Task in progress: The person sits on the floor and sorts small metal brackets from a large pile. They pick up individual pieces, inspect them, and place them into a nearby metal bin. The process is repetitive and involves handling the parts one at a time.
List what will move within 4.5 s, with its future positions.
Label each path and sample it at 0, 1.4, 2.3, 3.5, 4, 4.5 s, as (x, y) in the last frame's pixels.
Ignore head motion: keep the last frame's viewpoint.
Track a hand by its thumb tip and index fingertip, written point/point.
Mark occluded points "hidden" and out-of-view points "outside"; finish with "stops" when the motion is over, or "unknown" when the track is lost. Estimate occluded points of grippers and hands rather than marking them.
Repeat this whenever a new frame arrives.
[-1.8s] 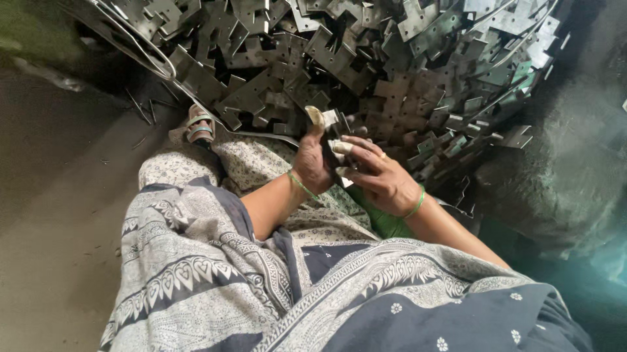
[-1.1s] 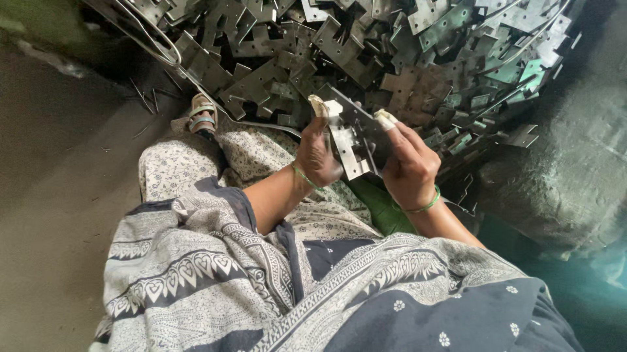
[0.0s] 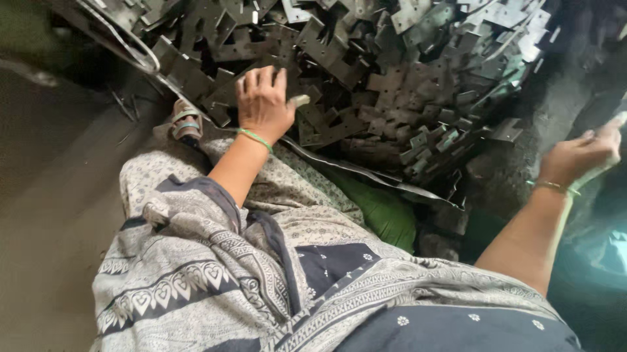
notched steel hinge leaf: (615, 119) (553, 139) (553, 139) hidden hidden hidden
notched steel hinge leaf: (618, 117) (561, 139) (561, 139) hidden hidden hidden
notched steel hinge leaf: hidden (295, 66) (291, 70) (320, 142) (586, 94) (548, 114)
notched steel hinge leaf: hidden (411, 110) (412, 115) (329, 151) (590, 94) (557, 116)
notched steel hinge leaf: hidden hidden hidden hidden (229, 46) (264, 56)
left hand: (301, 103)/(284, 69) (292, 64)/(294, 61) (288, 76)/(295, 59) (337, 123)/(340, 120) (258, 99)/(263, 74) (277, 77)/(279, 63)
right hand: (577, 139)/(606, 114) (409, 112)/(421, 99) (435, 111)/(444, 91) (342, 161)/(340, 132) (572, 124)/(601, 93) (417, 104)/(412, 80)

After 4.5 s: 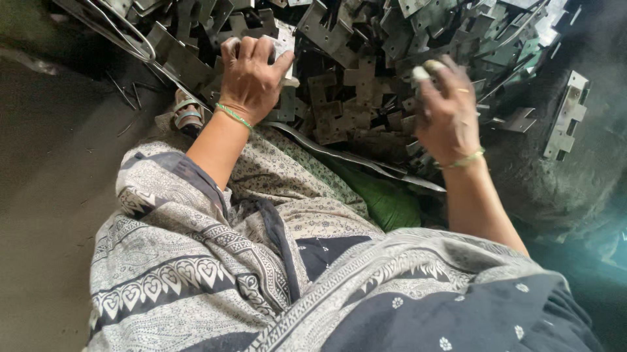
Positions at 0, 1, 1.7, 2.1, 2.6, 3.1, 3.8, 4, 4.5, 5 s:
notched steel hinge leaf: (272, 47) (186, 53) (115, 73) (274, 120) (391, 97) (569, 121) (540, 159) hidden hidden hidden
notched steel hinge leaf: hidden (360, 126) (396, 93) (353, 104) (398, 95) (572, 120) (544, 161) hidden hidden hidden
notched steel hinge leaf: hidden (242, 84) (242, 84) (242, 84) (242, 84) (255, 75) (179, 57) (165, 19) (251, 20) (185, 48)
notched steel hinge leaf: hidden hidden hidden hidden hidden hidden hidden hidden (407, 88) (387, 130)
left hand: (285, 69)/(287, 55) (219, 79)/(213, 62) (143, 57)/(136, 55) (268, 97)/(283, 88) (307, 116)/(289, 81) (233, 93)/(229, 75) (180, 63)/(165, 20) (212, 31)/(212, 25) (263, 31)/(267, 25) (199, 24)/(201, 15)
right hand: (426, 101)/(422, 77) (385, 126)/(390, 116) (402, 123)/(414, 89) (353, 135)/(357, 104) (418, 127)/(420, 101) (550, 146)/(574, 123) (405, 95)/(406, 72) (409, 103)/(406, 82) (423, 100)/(431, 89) (387, 142)/(380, 119)

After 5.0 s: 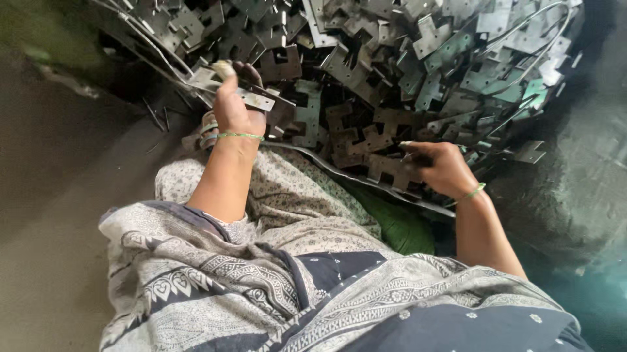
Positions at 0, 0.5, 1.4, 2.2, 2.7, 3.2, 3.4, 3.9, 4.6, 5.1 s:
notched steel hinge leaf: (231, 90) (328, 157) (623, 141) (588, 156) (588, 156) hidden hidden hidden hidden hidden
notched steel hinge leaf: (411, 156) (341, 173) (626, 141) (595, 157) (595, 157) hidden hidden hidden hidden hidden
notched steel hinge leaf: (308, 113) (308, 113) (318, 105) (245, 77) (324, 90) (318, 92) (313, 95) (241, 91) (388, 133) (598, 142)
notched steel hinge leaf: hidden hidden hidden (424, 44) (422, 75) (400, 134) (403, 129) (420, 125) (398, 131) (601, 140)
left hand: (241, 68)/(243, 60) (333, 137)/(346, 137) (318, 107)/(318, 85) (236, 50)/(262, 43) (323, 86)/(322, 84) (326, 93)/(324, 91) (319, 100)/(317, 96) (227, 73)/(243, 71) (377, 138)/(379, 127) (297, 132)/(294, 116)
right hand: (412, 167)/(405, 146) (359, 185)/(360, 163) (613, 170)/outside (421, 62)/(432, 35) (465, 78)/(461, 67) (425, 141)/(430, 141) (431, 146)/(439, 137) (420, 154)/(421, 122) (425, 160)/(423, 135) (584, 167)/(604, 146)

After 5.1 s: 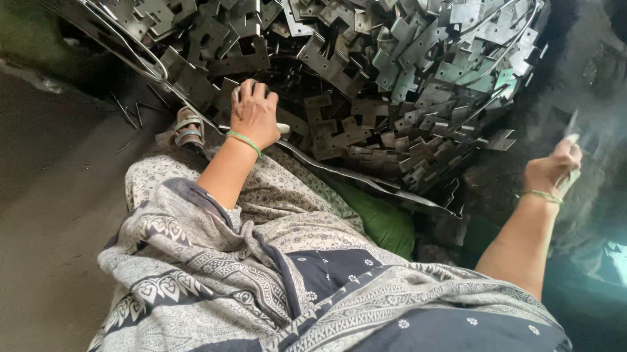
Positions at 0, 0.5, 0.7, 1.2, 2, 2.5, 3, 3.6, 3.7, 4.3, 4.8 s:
notched steel hinge leaf: (568, 132) (553, 162) hidden hidden hidden hidden hidden hidden hidden hidden hidden
notched steel hinge leaf: (571, 130) (560, 163) hidden hidden hidden hidden hidden hidden hidden hidden hidden
notched steel hinge leaf: (257, 110) (282, 96) (234, 33) (284, 59) (282, 76) (330, 131) (353, 116) (556, 136) (561, 146) (561, 146) hidden
notched steel hinge leaf: hidden hidden (388, 74) (389, 121) (388, 115) (340, 139) (360, 112) (562, 136) (568, 147) (568, 147) hidden
notched steel hinge leaf: hidden hidden hidden hidden hidden (254, 113) (254, 113) (248, 103) (263, 92) (281, 60) (283, 72)
left hand: (276, 121)/(272, 103) (284, 97)/(275, 88) (238, 65)/(220, 49) (277, 60)/(282, 52) (291, 81)/(297, 77) (332, 116)/(352, 122) (336, 135)/(344, 105) (273, 109)/(275, 102) (276, 94)/(274, 86) (282, 72)/(282, 50) (279, 80)/(283, 73)
right hand: (552, 155)/(571, 135) (372, 87)/(397, 46) (379, 92)/(391, 60) (408, 135)/(411, 110) (405, 136)/(406, 121) (352, 166)/(353, 136) (388, 146)/(387, 114) (542, 147)/(558, 131) (502, 133)/(515, 119) (376, 121)/(371, 104) (353, 101)/(351, 92)

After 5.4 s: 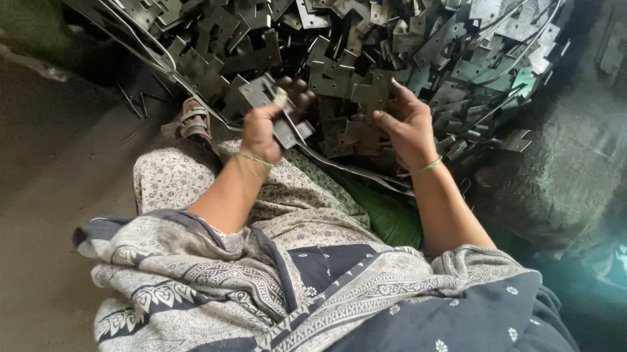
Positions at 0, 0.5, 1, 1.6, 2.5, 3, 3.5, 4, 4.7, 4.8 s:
notched steel hinge leaf: (274, 110) (376, 115) (583, 136) hidden hidden hidden hidden hidden hidden hidden
notched steel hinge leaf: (374, 103) (381, 113) (585, 137) hidden hidden hidden hidden hidden hidden hidden
notched steel hinge leaf: hidden hidden (314, 72) (260, 61) (309, 109) (308, 101) (284, 61) (324, 121) (619, 117) (606, 125)
notched steel hinge leaf: hidden hidden hidden hidden (363, 128) (410, 119) (418, 114) (374, 97) (622, 118) (610, 126)
left hand: (282, 93)/(290, 83) (349, 118)/(336, 96) (325, 78)/(304, 73) (236, 41)/(256, 21) (302, 124)/(300, 120) (307, 107)/(301, 95) (301, 71)/(296, 70) (312, 106)/(325, 95) (341, 126)/(324, 86) (339, 127)/(322, 84)
right hand: (375, 110)/(383, 76) (398, 137)/(399, 104) (568, 151)/(587, 128) (378, 136)/(358, 107) (381, 128)/(377, 115) (413, 135)/(413, 109) (432, 128)/(428, 112) (372, 134)/(376, 113) (590, 143)/outside (582, 160)/(621, 135)

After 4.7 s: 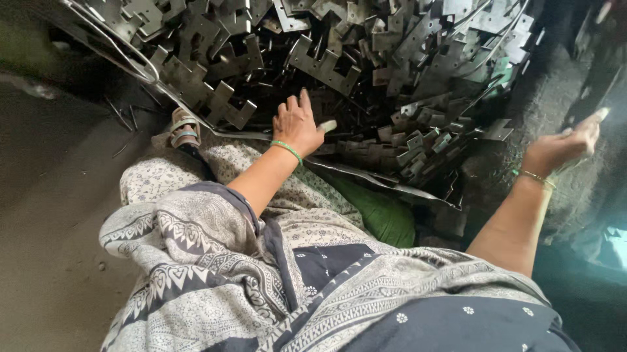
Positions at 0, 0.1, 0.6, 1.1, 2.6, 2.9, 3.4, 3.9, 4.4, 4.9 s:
notched steel hinge leaf: (586, 108) (576, 115) (539, 142) (539, 142) (539, 142) (539, 142) hidden hidden hidden hidden
notched steel hinge leaf: (590, 108) (580, 115) (548, 142) (548, 142) (548, 142) (548, 142) hidden hidden hidden hidden
notched steel hinge leaf: hidden hidden hidden (304, 98) (283, 134) (306, 133) (564, 89) (538, 122) (538, 122) hidden
notched steel hinge leaf: hidden hidden hidden (359, 84) (355, 130) (315, 138) (568, 89) (546, 123) (546, 123) hidden
notched steel hinge leaf: (229, 107) (229, 107) (229, 107) (229, 107) (229, 107) (229, 107) (222, 104) (249, 89) (239, 90) (220, 81)
left hand: (321, 129)/(301, 90) (319, 130)/(299, 88) (325, 129)/(300, 82) (301, 119)/(291, 107) (300, 113)/(309, 102) (334, 127)/(340, 128) (237, 120)/(234, 108) (251, 103)/(249, 90) (229, 93)/(218, 77) (245, 77)/(248, 50)
right hand: (564, 131)/(597, 107) (558, 147)/(593, 121) (377, 89)/(385, 54) (385, 100)/(386, 86) (365, 129)/(367, 93) (346, 157)/(336, 120) (540, 130)/(567, 95) (421, 79)/(439, 51) (375, 76)/(382, 26) (367, 150)/(357, 128)

